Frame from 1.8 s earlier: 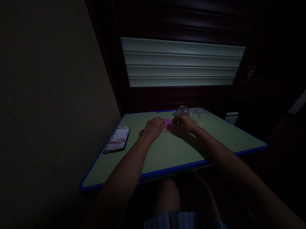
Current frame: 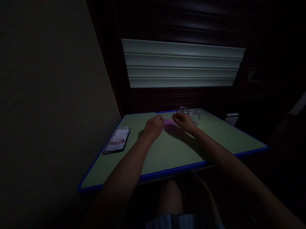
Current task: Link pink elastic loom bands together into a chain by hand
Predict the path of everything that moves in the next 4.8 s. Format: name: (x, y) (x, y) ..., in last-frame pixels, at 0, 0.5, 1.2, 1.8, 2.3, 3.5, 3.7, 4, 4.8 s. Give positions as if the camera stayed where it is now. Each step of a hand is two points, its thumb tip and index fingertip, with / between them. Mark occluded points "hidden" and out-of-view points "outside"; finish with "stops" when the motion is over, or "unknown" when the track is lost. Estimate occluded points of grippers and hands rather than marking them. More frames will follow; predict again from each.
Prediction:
left hand: (163, 123)/(164, 124) (164, 123)/(165, 124) (167, 124)/(166, 124) (163, 119)/(163, 122) (166, 119)/(167, 123) (167, 121)/(167, 124) stops

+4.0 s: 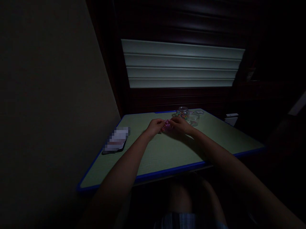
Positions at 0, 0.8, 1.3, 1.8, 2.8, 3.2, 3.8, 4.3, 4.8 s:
pink loom band link: (167, 122) (168, 121) (167, 122) (167, 122) (167, 123) (167, 122) (182, 112) (196, 104) (193, 111)
left hand: (168, 121)/(167, 125) (168, 121)/(167, 126) (166, 119)/(168, 125) (168, 121)/(167, 125) (168, 122)/(167, 127) (168, 122)/(167, 126) (166, 127)/(165, 128) stops
right hand: (169, 120)/(169, 125) (169, 123)/(169, 124) (171, 122)/(169, 123) (171, 124)/(169, 123) (169, 122)/(170, 125) (169, 122)/(170, 124) (185, 112)/(182, 112) (197, 105)/(197, 106) (192, 111)/(192, 113)

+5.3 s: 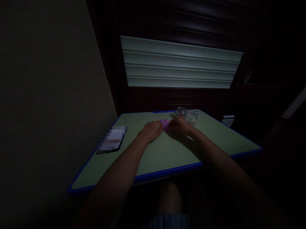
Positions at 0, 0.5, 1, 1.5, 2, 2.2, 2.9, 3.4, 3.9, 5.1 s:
pink loom band link: hidden hidden (167, 127) (167, 122) (166, 121) (166, 121) (166, 121) (167, 121) (167, 122) (165, 120)
left hand: (163, 127)/(161, 128) (163, 127)/(161, 128) (163, 127)/(161, 128) (164, 127)/(162, 128) (164, 125)/(164, 124) (164, 125)/(165, 123) (164, 125)/(163, 125) (165, 123)/(163, 125) (165, 124)/(164, 125) (163, 118)/(164, 123)
right hand: (171, 128)/(168, 128) (168, 131)/(167, 131) (169, 130)/(167, 130) (171, 123)/(168, 123) (171, 121)/(168, 122) (170, 121)/(168, 122) (169, 122)/(167, 124) (171, 115)/(169, 123) (169, 121)/(169, 126) (168, 122)/(167, 122)

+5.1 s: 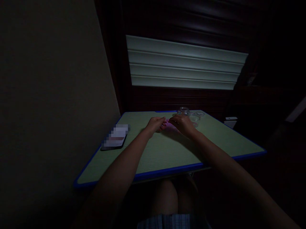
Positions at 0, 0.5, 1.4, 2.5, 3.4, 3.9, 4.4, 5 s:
pink loom band link: (167, 120) (168, 121) (168, 120) (168, 120) (168, 120) (169, 120) (194, 105) (196, 114)
left hand: (166, 118)/(166, 123) (169, 121)/(169, 124) (168, 120)/(167, 123) (168, 123)/(167, 123) (167, 122)/(167, 122) (165, 123)/(166, 123) (164, 126)/(164, 126) (164, 126)/(164, 127)
right hand: (170, 122)/(169, 122) (171, 121)/(170, 121) (173, 115)/(172, 121) (170, 119)/(171, 124) (171, 121)/(171, 123) (174, 120)/(173, 121) (198, 107)/(196, 107) (199, 113)/(199, 115)

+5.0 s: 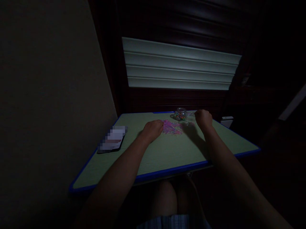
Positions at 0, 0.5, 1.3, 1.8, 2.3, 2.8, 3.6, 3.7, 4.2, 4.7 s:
right hand: (197, 113)/(197, 115) (186, 113)/(185, 114) (172, 130)/(171, 131) (173, 130)/(171, 131) (172, 131)/(172, 132) (172, 130)/(171, 131) (173, 126)/(171, 126) (173, 125)/(171, 126) (171, 125)/(169, 125) (170, 126)/(168, 127)

